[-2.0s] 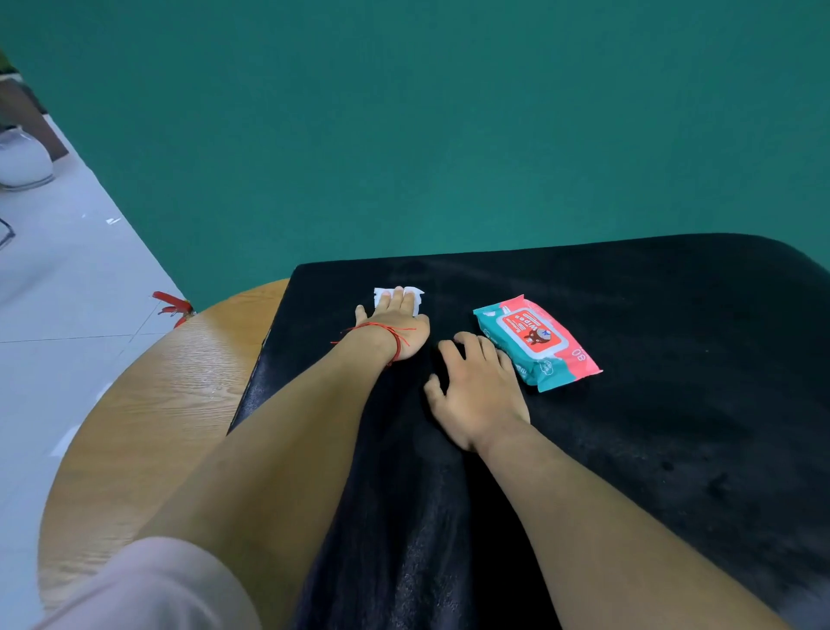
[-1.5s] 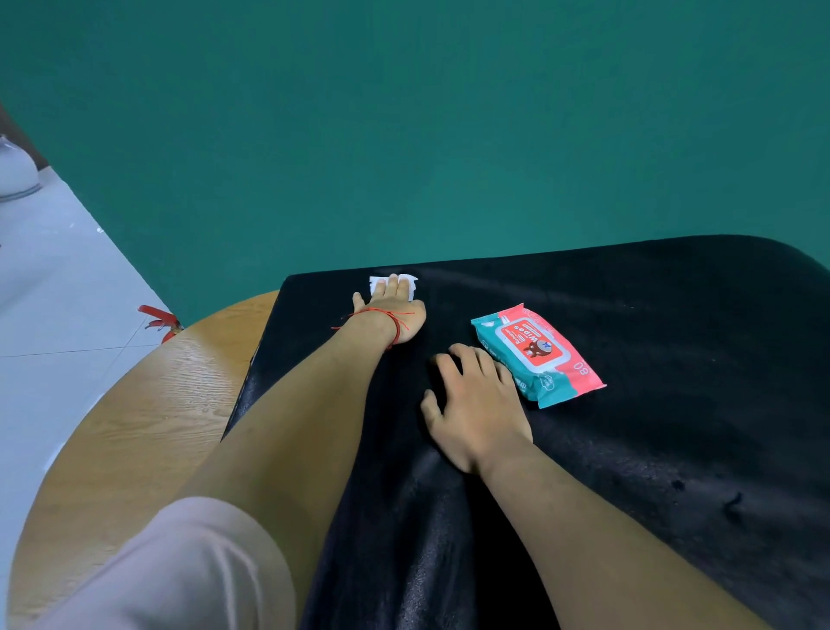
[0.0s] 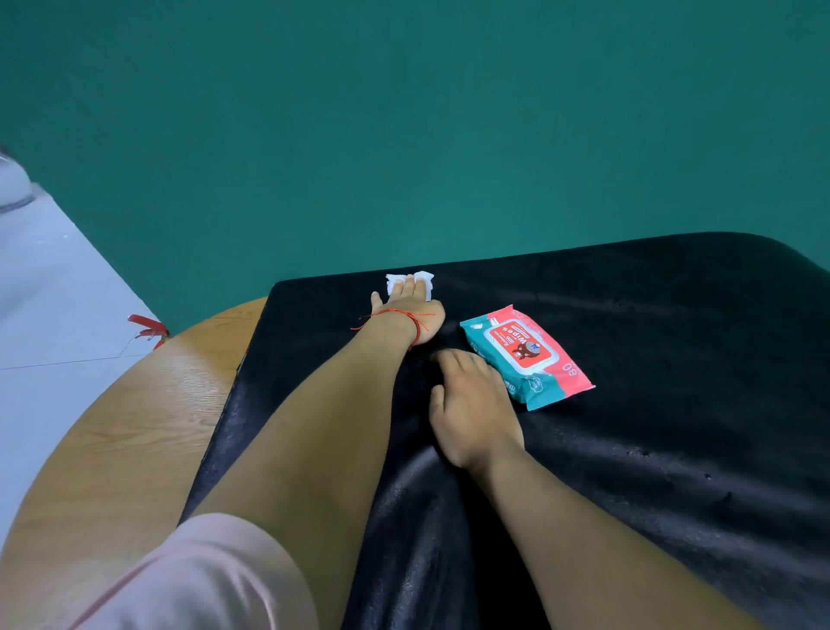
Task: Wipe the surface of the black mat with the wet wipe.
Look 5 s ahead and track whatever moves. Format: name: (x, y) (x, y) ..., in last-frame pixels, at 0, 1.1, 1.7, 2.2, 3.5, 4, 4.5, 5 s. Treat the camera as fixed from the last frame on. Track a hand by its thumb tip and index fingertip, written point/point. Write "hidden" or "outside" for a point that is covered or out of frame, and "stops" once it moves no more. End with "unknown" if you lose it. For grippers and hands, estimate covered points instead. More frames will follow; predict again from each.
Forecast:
white wet wipe: (410, 284) (411, 345) (411, 385) (413, 424) (420, 565) outside outside outside
left hand: (427, 306)/(418, 279) (428, 374)/(423, 338) (431, 414)/(423, 373) (439, 462)/(428, 406) outside/(437, 563) outside outside outside
right hand: (438, 387)/(432, 370) (539, 426)/(538, 382) (541, 422)/(538, 386) stops

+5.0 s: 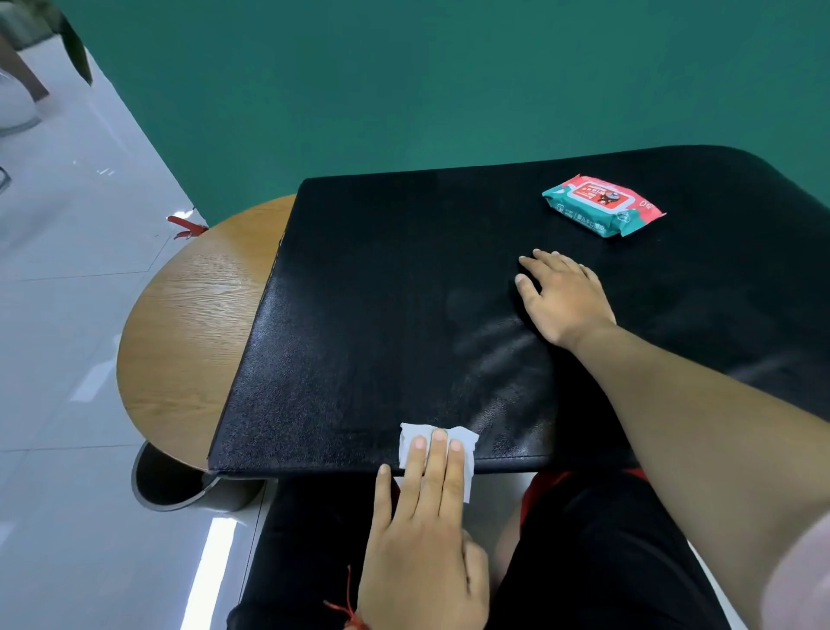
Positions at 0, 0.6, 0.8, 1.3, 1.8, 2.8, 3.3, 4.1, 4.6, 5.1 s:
white wet wipe: (437, 457) (485, 433) (483, 414) (478, 361) (469, 325) (463, 281) (461, 260) (458, 234) (457, 210) (453, 190)
left hand: (458, 552)/(450, 453) (519, 512)/(494, 435) (521, 475)/(493, 410) (510, 402)/(486, 350) (498, 355)/(479, 311) (485, 299)/(471, 268) (481, 277)/(469, 250) (477, 250)/(466, 226) (473, 222)/(462, 204) (471, 201)/(459, 185)
right hand: (523, 274)/(525, 257) (525, 272)/(526, 256) (525, 272)/(527, 256) (525, 271)/(527, 257) (530, 270)/(527, 256) (528, 276)/(527, 255) (515, 258)/(524, 256) (523, 226)/(530, 246) (524, 225)/(531, 245) (506, 223)/(518, 245)

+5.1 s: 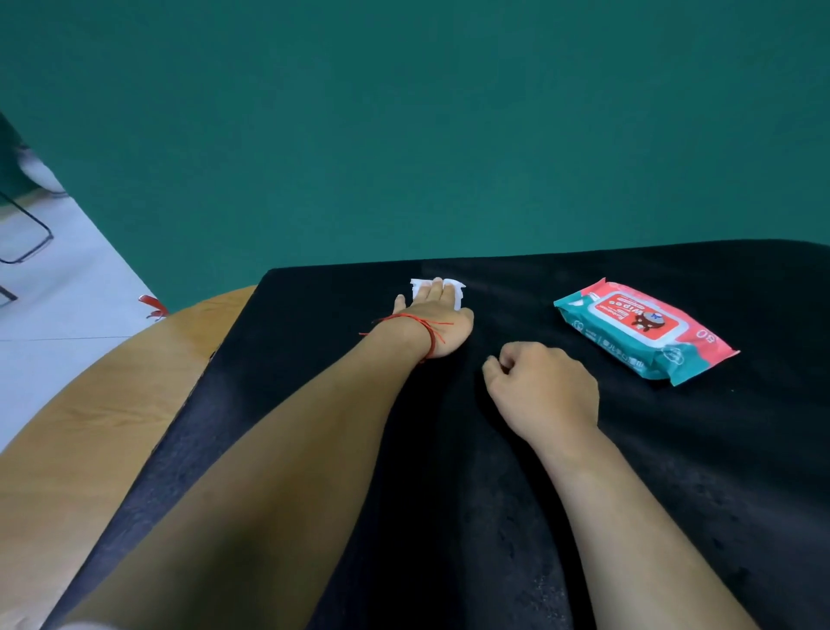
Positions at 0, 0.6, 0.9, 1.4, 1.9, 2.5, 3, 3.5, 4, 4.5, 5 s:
white wet wipe: (437, 292) (437, 269) (437, 266) (466, 267) (471, 287) (472, 319) (473, 345) (477, 382) (481, 440) (489, 495) (491, 557)
left hand: (459, 309)/(448, 284) (457, 285)/(446, 261) (461, 283)/(447, 260) (496, 283)/(474, 259) (496, 307)/(482, 280) (499, 342)/(483, 308) (505, 373)/(486, 331) (508, 418)/(491, 365) (519, 491)/(497, 415) (538, 583)/(506, 462) outside/(510, 543)
right hand: (500, 352)/(517, 384) (497, 347)/(513, 376) (496, 346)/(513, 375) (505, 335)/(518, 369) (552, 312)/(529, 333) (549, 323)/(527, 333) (534, 372)/(524, 340) (550, 398)/(545, 360) stops

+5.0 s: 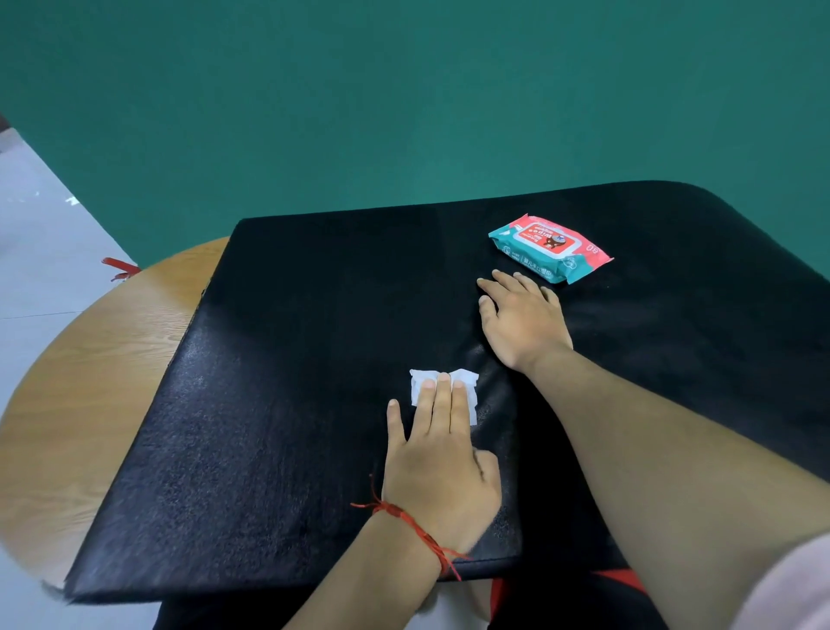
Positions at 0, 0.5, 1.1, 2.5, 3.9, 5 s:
white wet wipe: (444, 394) (454, 453) (463, 525) (544, 551) (504, 504) (483, 394)
left hand: (475, 452)/(457, 389) (490, 537)/(466, 453) outside/(469, 522) (532, 598)/(535, 467) (351, 383)/(355, 352) (347, 382)/(349, 349)
right hand: (487, 294)/(484, 277) (489, 295)/(484, 279) (489, 294)/(485, 280) (534, 399)/(501, 386) (454, 576)/(486, 478) (429, 439)/(467, 378)

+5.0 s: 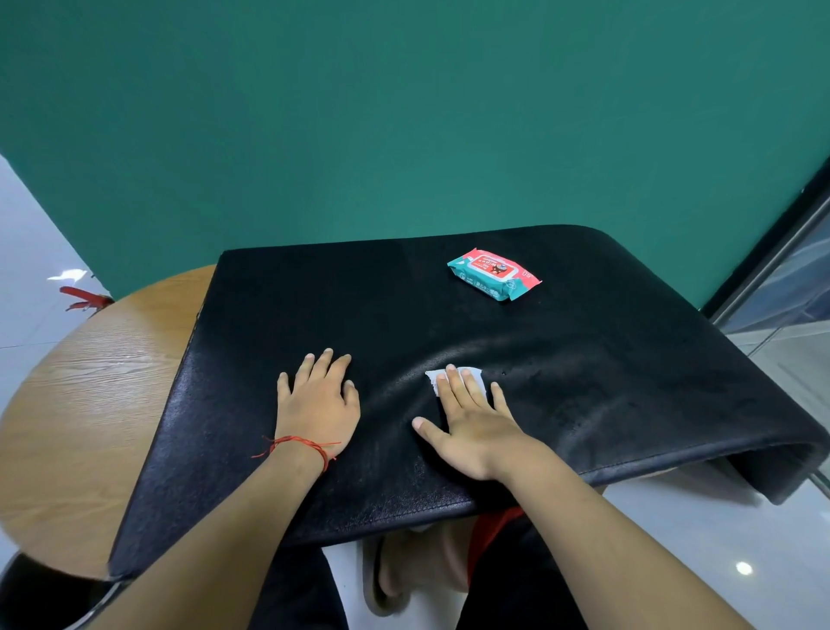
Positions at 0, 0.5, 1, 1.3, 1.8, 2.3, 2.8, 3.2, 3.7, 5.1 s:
white wet wipe: (456, 382) (443, 353) (440, 334) (437, 322) (430, 301) (422, 282) (415, 267) (409, 255) (404, 242) (431, 238)
pink and teal wet wipe pack: (493, 274) (493, 274) (493, 274) (493, 274) (493, 274) (493, 274) (493, 274) (493, 274) (493, 274) (510, 272)
left hand: (345, 381)/(344, 356) (382, 397)/(396, 369) (400, 355)/(408, 331) (398, 331)/(394, 307) (395, 327)/(382, 303) stops
right hand: (419, 417)/(443, 373) (409, 381)/(432, 345) (408, 357)/(429, 329) (408, 342)/(427, 316) (401, 321)/(420, 297) (393, 300)/(412, 277) (385, 283)/(405, 263) (379, 269)/(400, 250) (377, 256)/(396, 239) (421, 252)/(422, 236)

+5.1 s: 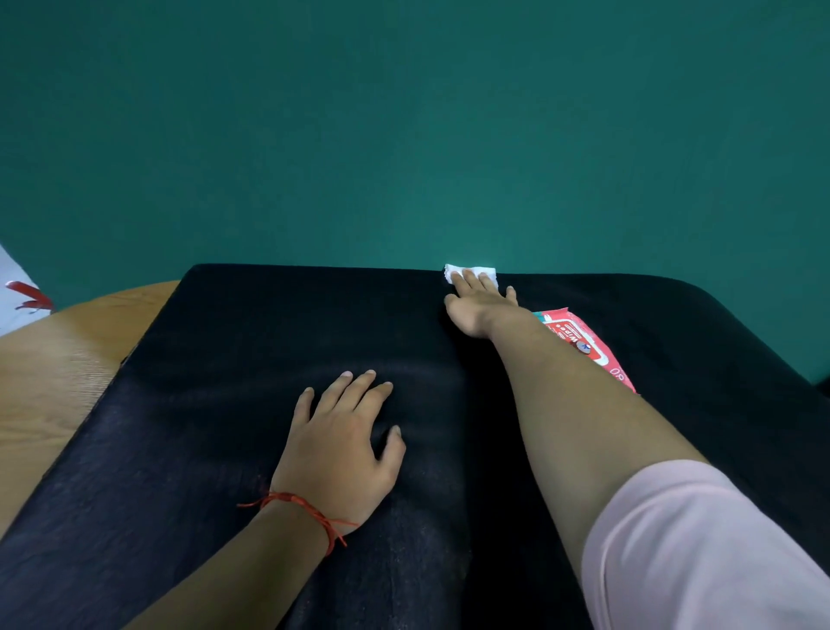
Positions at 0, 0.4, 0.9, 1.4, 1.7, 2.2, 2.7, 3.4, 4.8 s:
white wet wipe: (471, 277) (472, 284) (480, 308) (490, 340) (497, 360) (511, 401) (529, 451) (566, 557) outside
pink and teal wet wipe pack: (584, 346) (579, 329) (574, 340) (579, 358) stops
left hand: (395, 428)/(389, 384) (394, 429)/(389, 385) (394, 428)/(388, 383) (395, 424)/(388, 381) (392, 423)/(388, 381) (394, 424)/(387, 384) (392, 425)/(388, 385) (394, 426)/(388, 387) (393, 453)/(377, 403)
right hand: (455, 296)/(458, 272) (471, 308)/(458, 282) (476, 337)/(467, 305) (478, 373)/(475, 335) (479, 397)/(480, 354) (495, 448)/(493, 391) (499, 506)/(508, 438) outside/(539, 530) outside

